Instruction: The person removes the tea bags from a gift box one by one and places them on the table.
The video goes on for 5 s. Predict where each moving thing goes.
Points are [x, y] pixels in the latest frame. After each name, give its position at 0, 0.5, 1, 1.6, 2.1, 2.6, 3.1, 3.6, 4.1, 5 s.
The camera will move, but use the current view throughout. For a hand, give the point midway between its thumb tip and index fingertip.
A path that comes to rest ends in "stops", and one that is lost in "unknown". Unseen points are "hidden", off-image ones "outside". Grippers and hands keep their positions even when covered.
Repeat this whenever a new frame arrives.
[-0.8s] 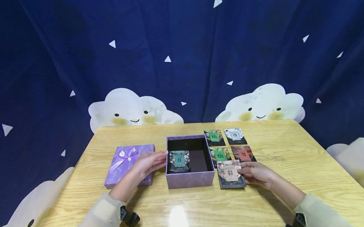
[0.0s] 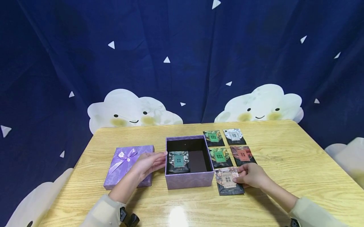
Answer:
right hand: [237, 178] [236, 177] [236, 177] [236, 178] [236, 175] [230, 158] [215, 144] [199, 140] [188, 142] [184, 153]

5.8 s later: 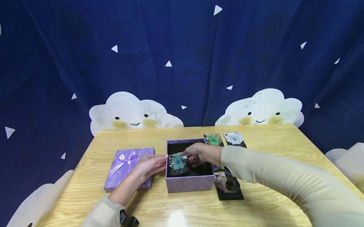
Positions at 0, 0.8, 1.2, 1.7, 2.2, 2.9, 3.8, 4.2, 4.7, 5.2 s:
teal tea bag packet: [179, 164] [172, 164] [171, 163] [175, 161] [180, 160] [183, 160] [191, 155] [195, 155] [204, 154] [218, 155]
right hand: [185, 156] [175, 154] [174, 155] [180, 154] [188, 155] [193, 153] [202, 150] [206, 149] [214, 148] [227, 150]

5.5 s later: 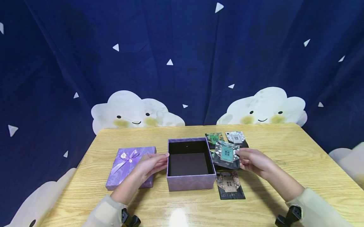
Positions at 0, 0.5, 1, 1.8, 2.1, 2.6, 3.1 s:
teal tea bag packet: [227, 155] [240, 160] [252, 168] [258, 184] [259, 184] [257, 184] hidden
right hand: [236, 153] [248, 157] [258, 164] [264, 178] stops

